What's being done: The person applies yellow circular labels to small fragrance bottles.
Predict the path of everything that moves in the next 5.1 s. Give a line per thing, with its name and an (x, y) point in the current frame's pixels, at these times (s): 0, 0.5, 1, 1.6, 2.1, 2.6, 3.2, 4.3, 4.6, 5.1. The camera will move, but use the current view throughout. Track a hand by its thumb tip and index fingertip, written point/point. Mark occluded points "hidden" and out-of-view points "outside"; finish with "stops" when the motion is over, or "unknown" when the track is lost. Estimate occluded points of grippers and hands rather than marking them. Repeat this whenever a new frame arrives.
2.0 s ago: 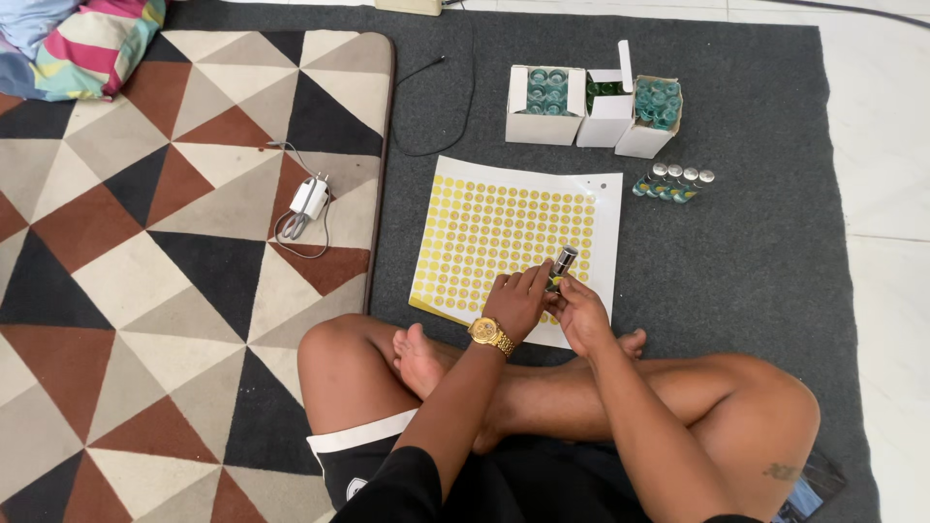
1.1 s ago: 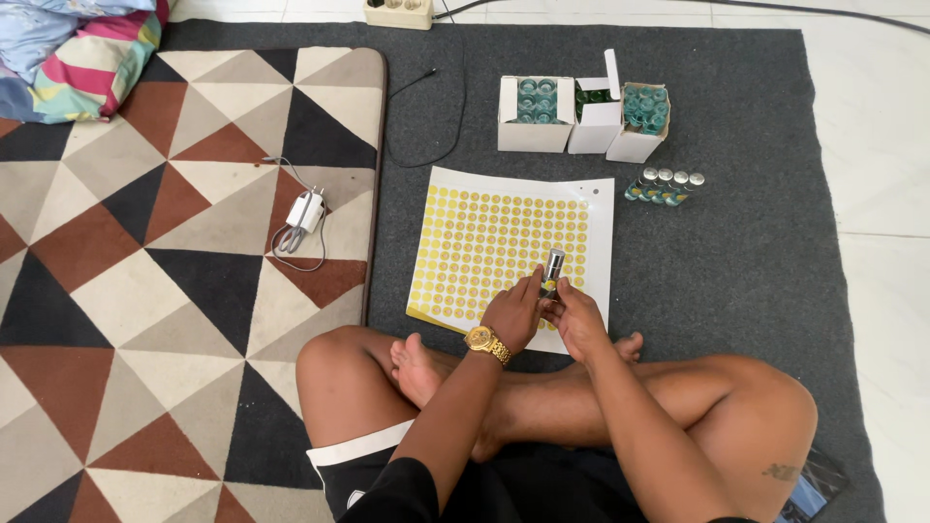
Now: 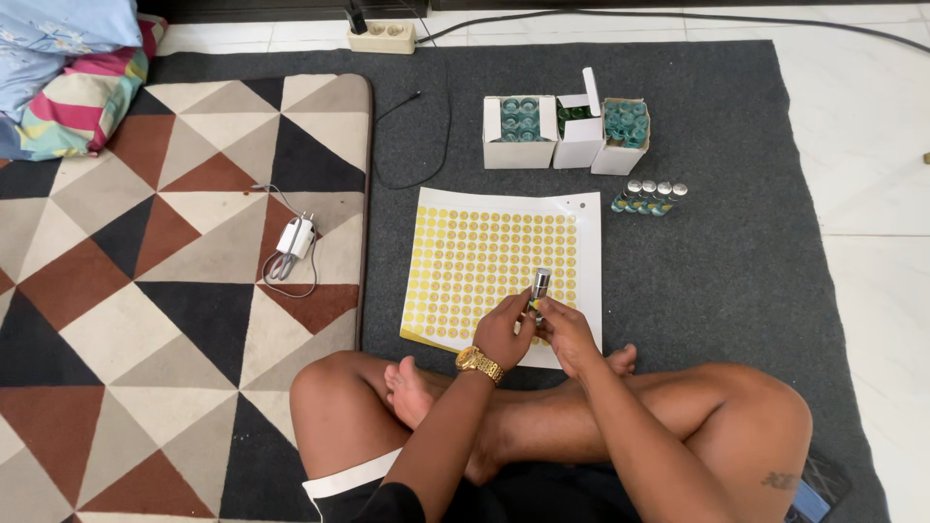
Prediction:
small glass bottle with silver cap: (538, 292) (534, 296) (548, 284) (616, 246) (629, 223) (627, 223) (628, 209) stops
small glass bottle with silver cap: (668, 199) (668, 199) (668, 199) (668, 199) (668, 199) (668, 199) (668, 199) (672, 204) (650, 219) (635, 223)
left hand: (533, 313)/(531, 289) (537, 317)/(529, 288) (542, 334)/(524, 284) (534, 340)/(529, 297) (536, 334)/(533, 293) stops
right hand: (538, 298)/(531, 294) (541, 300)/(535, 293) (540, 297)/(543, 284) (606, 251)/(605, 253) (625, 236)/(626, 232) (610, 237)/(629, 232) (613, 221)/(629, 219) (675, 207)/(677, 200) (653, 222)/(656, 211) (628, 232)/(632, 230)

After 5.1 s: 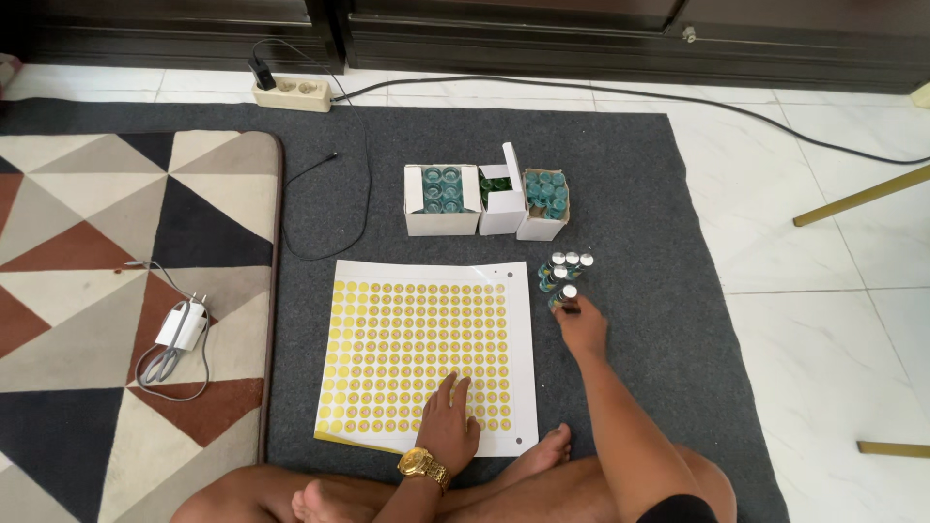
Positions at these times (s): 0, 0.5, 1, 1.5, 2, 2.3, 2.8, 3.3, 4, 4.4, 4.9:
small glass bottle with silver cap: (580, 267) (580, 267) (580, 267) (580, 267) (580, 267) (580, 267) (580, 267) (589, 273) (561, 313) (558, 308) (556, 307)
right hand: (556, 308)/(560, 305) (550, 306)/(556, 302) (543, 304)/(556, 303) (544, 313)/(560, 295) (571, 309)/(570, 303) (592, 273)/(600, 251) (580, 291)/(601, 273) (581, 278)/(581, 279) (550, 323)/(560, 319) stops

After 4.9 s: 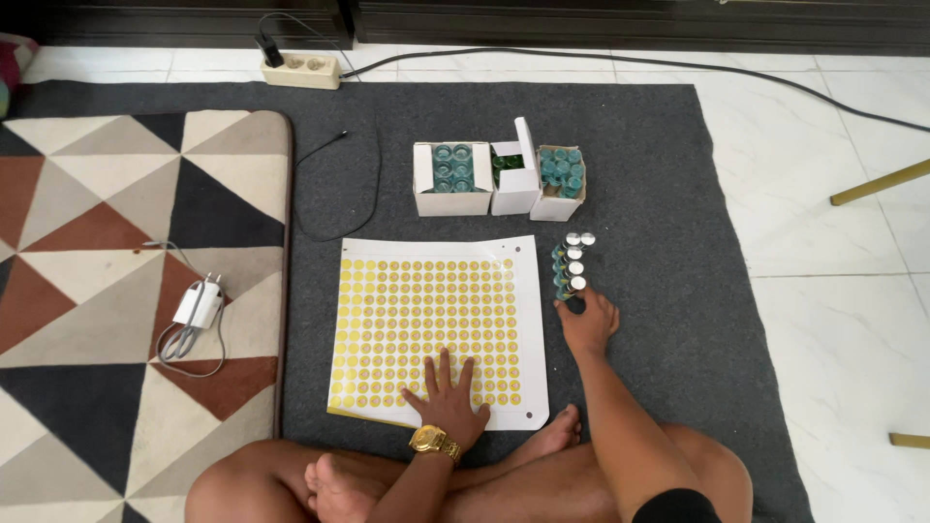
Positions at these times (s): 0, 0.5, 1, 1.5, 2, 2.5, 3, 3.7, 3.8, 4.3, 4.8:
small glass bottle with silver cap: hidden hidden hidden (576, 183) (580, 179) (547, 260) (523, 375) (515, 370) (514, 372) (485, 379) (465, 333)
left hand: (487, 409)/(470, 358) (476, 411)/(461, 363) (480, 406)/(476, 361) (486, 407)/(488, 373) (484, 407)/(485, 373) (478, 402)/(477, 369) (475, 397)/(460, 370) (368, 343)/(368, 341) (353, 345)/(354, 344) (357, 331)/(357, 321) (367, 310)/(368, 302)
right hand: (557, 303)/(573, 295) (610, 313)/(603, 338) (601, 213)/(585, 206) (571, 186)/(585, 180) (574, 183)/(587, 181) (574, 254)/(583, 252) (528, 356)/(520, 350) (513, 355)/(509, 352) (513, 357)/(509, 351) (486, 362)/(473, 358) (453, 349)/(452, 331)

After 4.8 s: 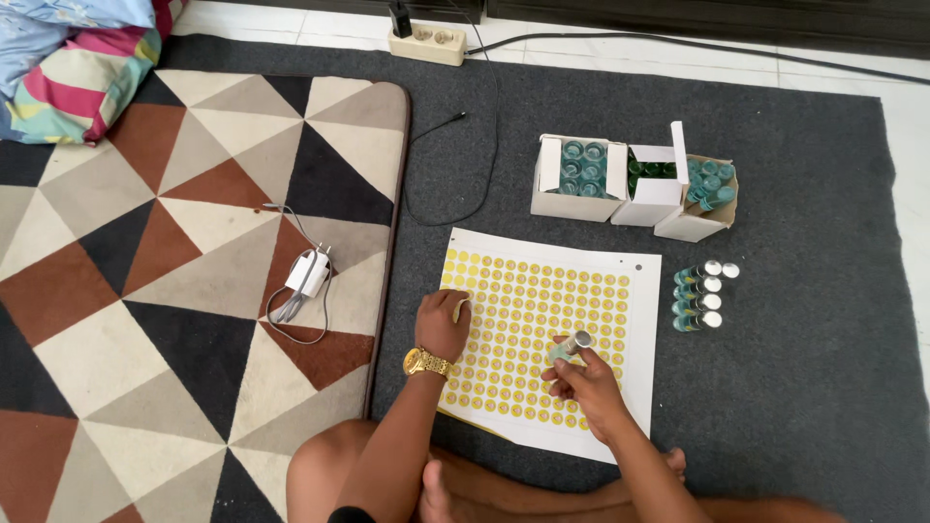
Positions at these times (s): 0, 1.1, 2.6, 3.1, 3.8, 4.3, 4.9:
small glass bottle with silver cap: (570, 347) (445, 284) (446, 287) (445, 287) (449, 290) stops
left hand: (466, 303)/(467, 294) (454, 289)/(449, 286) (464, 301)/(455, 300) stops
right hand: (557, 362)/(554, 342) (476, 297)/(474, 293) (477, 298)/(475, 293) (474, 300)/(474, 295) (474, 303)/(476, 304) stops

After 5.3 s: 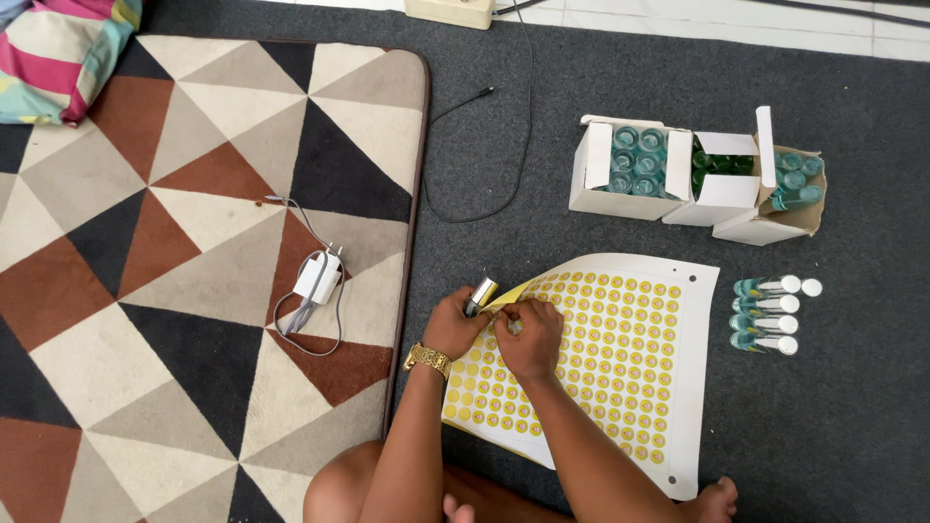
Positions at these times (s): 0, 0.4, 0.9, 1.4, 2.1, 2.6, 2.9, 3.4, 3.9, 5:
small glass bottle with silver cap: (480, 298) (480, 296) (481, 298) (483, 298) (481, 298) (481, 299) (482, 298) (481, 297) (481, 297) (447, 307)
sheet of yellow circular labels: (584, 369) (585, 369) (584, 369) (585, 368) (585, 368) (585, 369) (586, 368) (586, 366) (586, 367) (567, 356)
left hand: (489, 314)/(485, 302) (491, 315)/(487, 303) (492, 314)/(486, 304) (494, 318)/(488, 305) (493, 316)/(487, 306) (491, 314)/(486, 306) (494, 314)/(487, 305) (492, 313)/(486, 302) (494, 314)/(488, 302) (466, 307)/(458, 316)
right hand: (504, 315)/(507, 315) (504, 315)/(508, 316) (503, 315)/(512, 320) (503, 315)/(513, 321) (504, 314)/(510, 318) (510, 317)/(509, 317) (506, 315)/(508, 315) (508, 316)/(508, 315) (509, 316)/(510, 316) (633, 410)/(631, 412)

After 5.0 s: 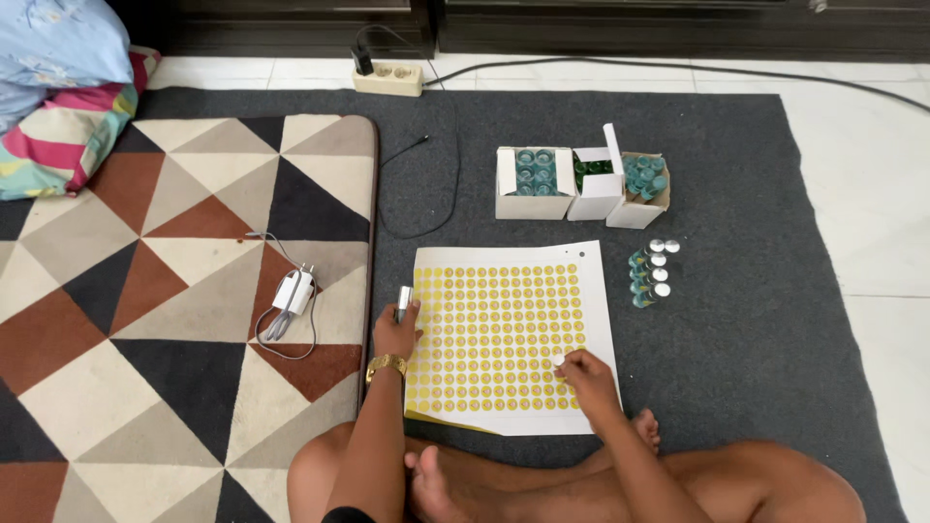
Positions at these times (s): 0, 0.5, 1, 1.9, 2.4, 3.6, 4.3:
small glass bottle with silver cap: (403, 305) (413, 312) (520, 348) (523, 379) (517, 371) (536, 367) (538, 367)
yellow circular label: (557, 359) (556, 364) (575, 357) (553, 377) (551, 380) (563, 380) (566, 375)
left hand: (417, 301)/(413, 313) (426, 311)/(421, 316) (527, 352)/(531, 350) (552, 388)/(543, 377) (547, 380)/(537, 370) (531, 378)/(536, 359) (531, 366)/(547, 376)
right hand: (565, 368)/(563, 369) (562, 370)/(560, 373) (583, 367)/(579, 366) (560, 384)/(557, 381) (561, 393)/(558, 384) (572, 377)/(566, 378) (573, 375)/(570, 377)

